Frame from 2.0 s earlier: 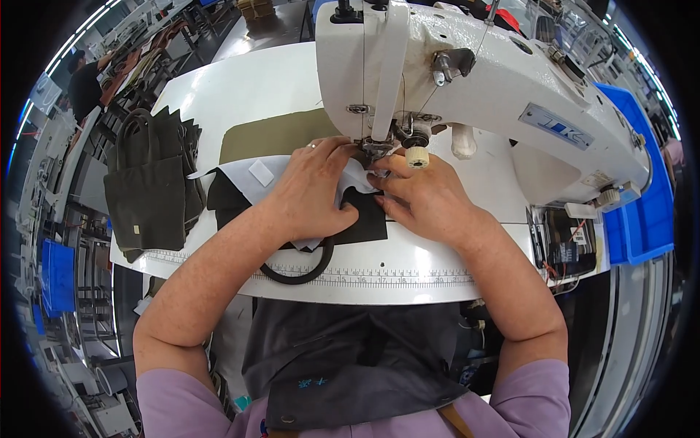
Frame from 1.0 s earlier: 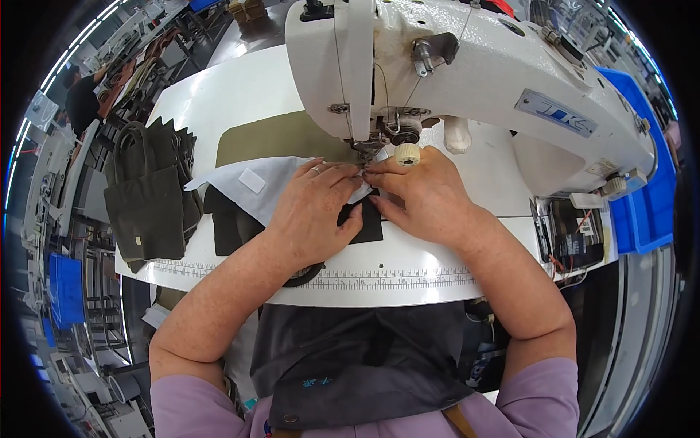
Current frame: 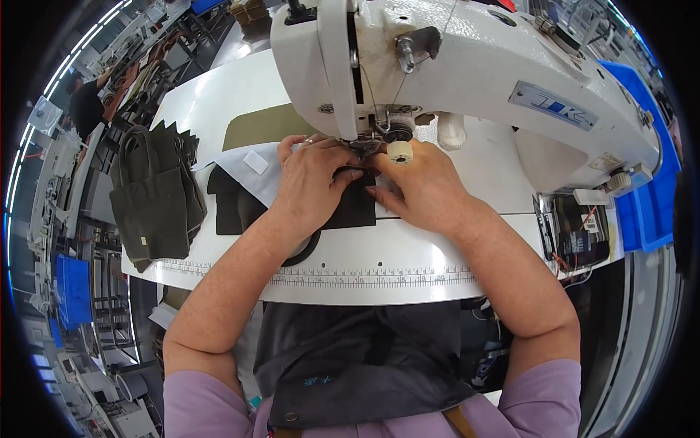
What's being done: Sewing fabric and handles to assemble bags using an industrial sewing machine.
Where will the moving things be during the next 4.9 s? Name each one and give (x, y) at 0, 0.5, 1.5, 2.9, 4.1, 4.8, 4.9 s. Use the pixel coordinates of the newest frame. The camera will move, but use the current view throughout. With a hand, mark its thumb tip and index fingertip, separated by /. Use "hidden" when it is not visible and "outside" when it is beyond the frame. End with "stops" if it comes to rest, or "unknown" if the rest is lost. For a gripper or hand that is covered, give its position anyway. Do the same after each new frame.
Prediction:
olive bag piece with handle and pale gray lining: (289, 180) (292, 181) (290, 169) (289, 172) (281, 274) (289, 274) (289, 276)
left hand: (349, 174)/(350, 167) (349, 184)/(355, 172) (346, 179)/(361, 169) (353, 178)/(356, 174) (269, 287)/(279, 242) (226, 234)/(234, 219) (231, 236)/(241, 219)
right hand: (377, 191)/(378, 170) (375, 191)/(374, 173) (380, 185)/(383, 169) (404, 133)/(398, 139) (302, 273)/(301, 223) (306, 280)/(306, 227) (311, 278)/(309, 230)

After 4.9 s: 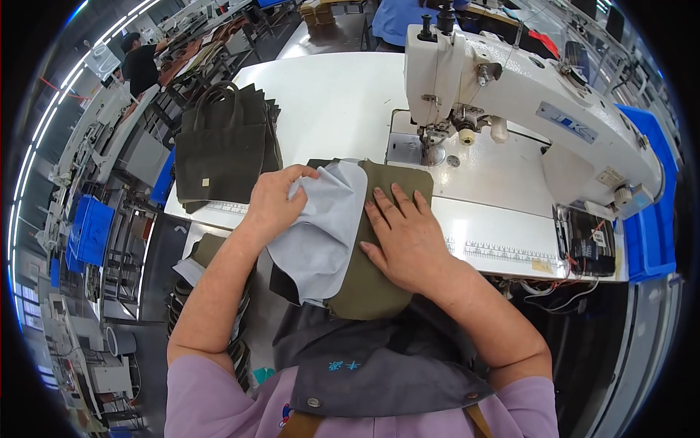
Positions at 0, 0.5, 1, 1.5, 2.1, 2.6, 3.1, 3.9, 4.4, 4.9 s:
olive bag piece with handle and pale gray lining: (346, 237) (368, 252) (358, 259) (338, 280) (346, 278) (349, 277) (351, 275) (361, 273) (344, 272) (339, 207)
left hand: (300, 192)/(313, 180) (321, 224)/(339, 213) (320, 250)/(329, 238) (332, 259)/(324, 255) (337, 251)/(330, 255) (346, 249)/(338, 250) (349, 247)/(338, 252) (352, 252)/(349, 246) (329, 244)/(327, 238) (391, 175)/(389, 176)
right hand: (367, 240)/(373, 199) (384, 189)/(390, 188) (373, 222)/(380, 226) (349, 261)/(355, 254) (370, 260)/(375, 254) (371, 255)/(377, 250) (380, 251)/(385, 247) (384, 253)/(389, 251) (359, 254)/(365, 252) (392, 207)/(392, 194)

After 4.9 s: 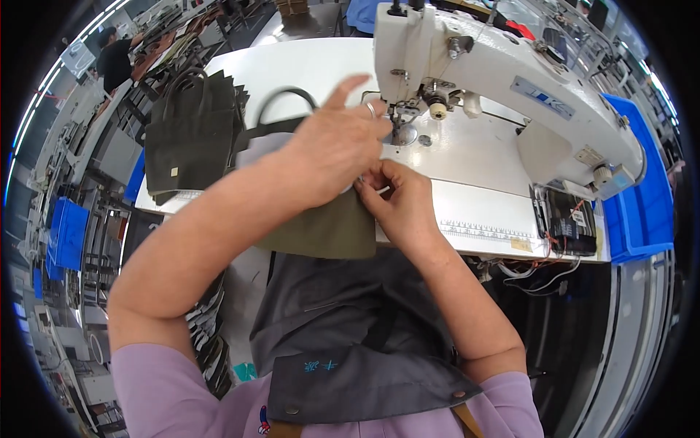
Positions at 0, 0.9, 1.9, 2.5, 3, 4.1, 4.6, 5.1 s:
olive bag piece with handle and pale gray lining: (306, 188) (322, 196) (313, 196) (311, 196) (311, 194) (313, 192) (316, 190) (326, 173)
left hand: (359, 154)/(358, 155) (371, 157)/(378, 138) (352, 171)/(364, 156) (362, 181)/(373, 165) stops
right hand: (361, 188)/(361, 174) (387, 207)/(383, 189) (384, 206)/(383, 189) (386, 207)/(384, 189) (389, 207)/(386, 188) (394, 204)/(389, 186) (391, 196)/(391, 183) (399, 175)/(400, 162)

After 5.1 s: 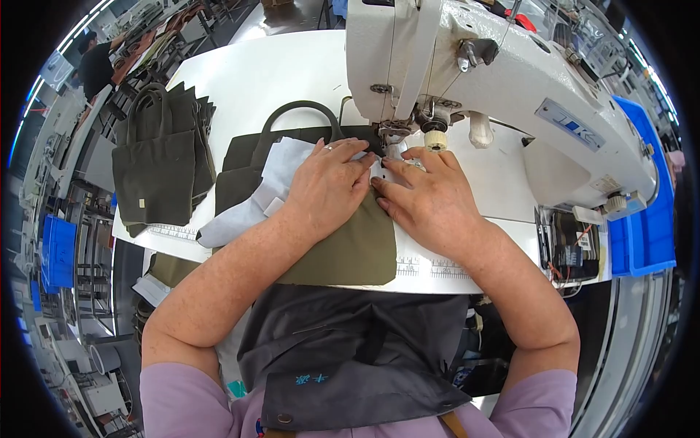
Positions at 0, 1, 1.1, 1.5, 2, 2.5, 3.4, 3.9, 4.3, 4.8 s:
olive bag piece with handle and pale gray lining: (302, 199) (307, 178) (306, 177) (308, 174) (306, 177) (298, 182) (308, 173) stops
left hand: (361, 173)/(369, 156) (367, 150)/(373, 141) (366, 151)/(371, 141) (374, 248)/(381, 211) (341, 163)/(337, 156) (365, 126)/(354, 121) (358, 182)/(378, 167) (362, 179)/(372, 167) (358, 175)/(368, 165) (355, 182)/(371, 169)
right hand: (387, 201)/(388, 185) (389, 182)/(388, 167) (388, 180)/(386, 165) (394, 185)/(388, 168) (403, 190)/(389, 168) (392, 171)/(390, 159) (410, 167)/(407, 156) (402, 167)/(398, 154) stops

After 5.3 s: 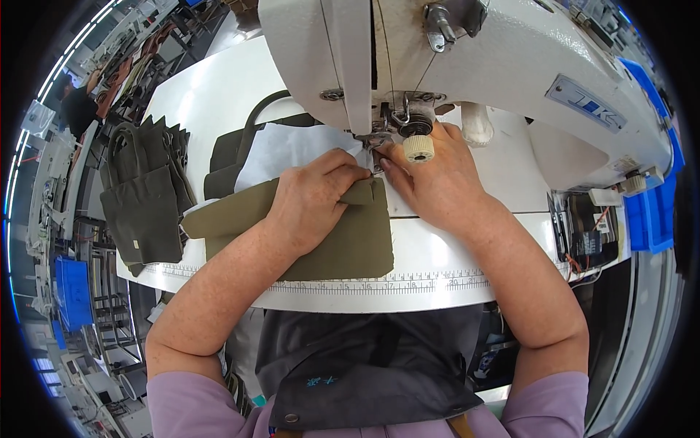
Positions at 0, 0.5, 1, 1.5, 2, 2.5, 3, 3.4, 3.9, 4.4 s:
olive bag piece with handle and pale gray lining: (293, 191) (293, 190) (292, 190) (291, 189) (292, 188) (294, 185) (292, 182) (292, 183) (294, 181) (289, 161)
left hand: (348, 193)/(364, 173) (346, 183)/(355, 169) (350, 187)/(356, 174) (349, 186)/(359, 173) (350, 187)/(363, 172) (349, 186)/(366, 165) (346, 189)/(365, 169) (347, 195)/(365, 175) (357, 208)/(371, 179) (350, 181)/(372, 160)
right hand: (389, 163)/(390, 152) (388, 165)/(385, 150) (397, 169)/(386, 152) (397, 171)/(382, 154) (394, 169)/(398, 162) (401, 169)/(387, 151) (399, 175)/(382, 159) (392, 180)/(379, 166) (393, 181)/(382, 167) (396, 171)/(398, 162)

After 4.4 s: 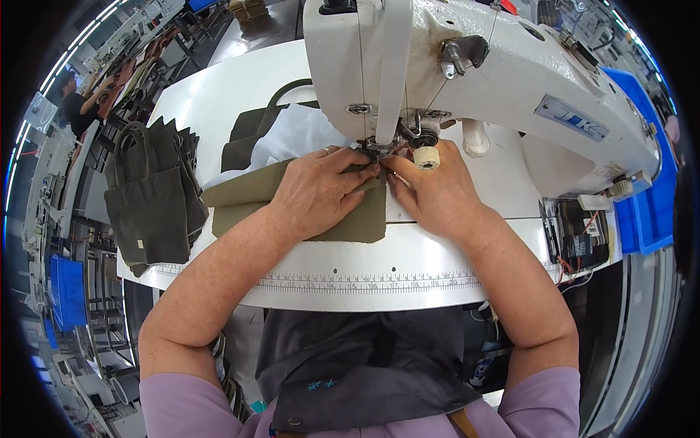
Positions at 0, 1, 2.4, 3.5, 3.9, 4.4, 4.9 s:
olive bag piece with handle and pale gray lining: (297, 169) (303, 133) (299, 125) (294, 142) (291, 257) (304, 273) (310, 272)
left hand: (355, 189)/(376, 170) (355, 184)/(360, 175) (342, 167)/(365, 162) (330, 150)/(323, 153) (314, 310)/(290, 302) (316, 271)/(274, 220) (296, 240)/(277, 216)
right hand: (399, 179)/(400, 172) (401, 182)/(396, 168) (441, 126)/(427, 137) (412, 135)/(409, 160) (402, 160)/(405, 174) (381, 237)/(375, 229) (381, 244)/(364, 231)

